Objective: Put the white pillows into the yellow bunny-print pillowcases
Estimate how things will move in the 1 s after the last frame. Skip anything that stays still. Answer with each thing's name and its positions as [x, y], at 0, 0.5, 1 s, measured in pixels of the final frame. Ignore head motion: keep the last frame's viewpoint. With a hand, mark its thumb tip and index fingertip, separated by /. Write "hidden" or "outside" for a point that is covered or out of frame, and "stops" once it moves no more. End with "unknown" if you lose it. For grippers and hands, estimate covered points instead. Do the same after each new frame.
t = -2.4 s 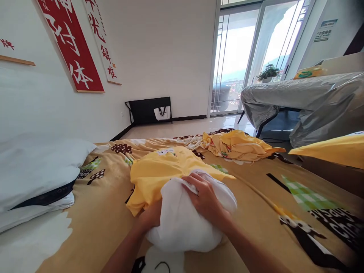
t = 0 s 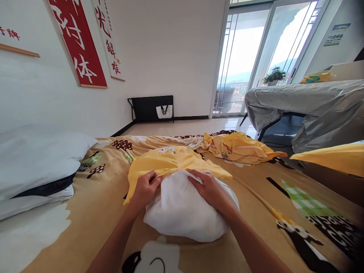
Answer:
white pillow: [188, 207] [190, 220] [192, 202]
left hand: [161, 176]/[155, 185] [180, 196]/[177, 204] [165, 197]/[166, 191]
right hand: [188, 178]/[183, 173] [184, 188]/[176, 176] [204, 170]/[198, 164]

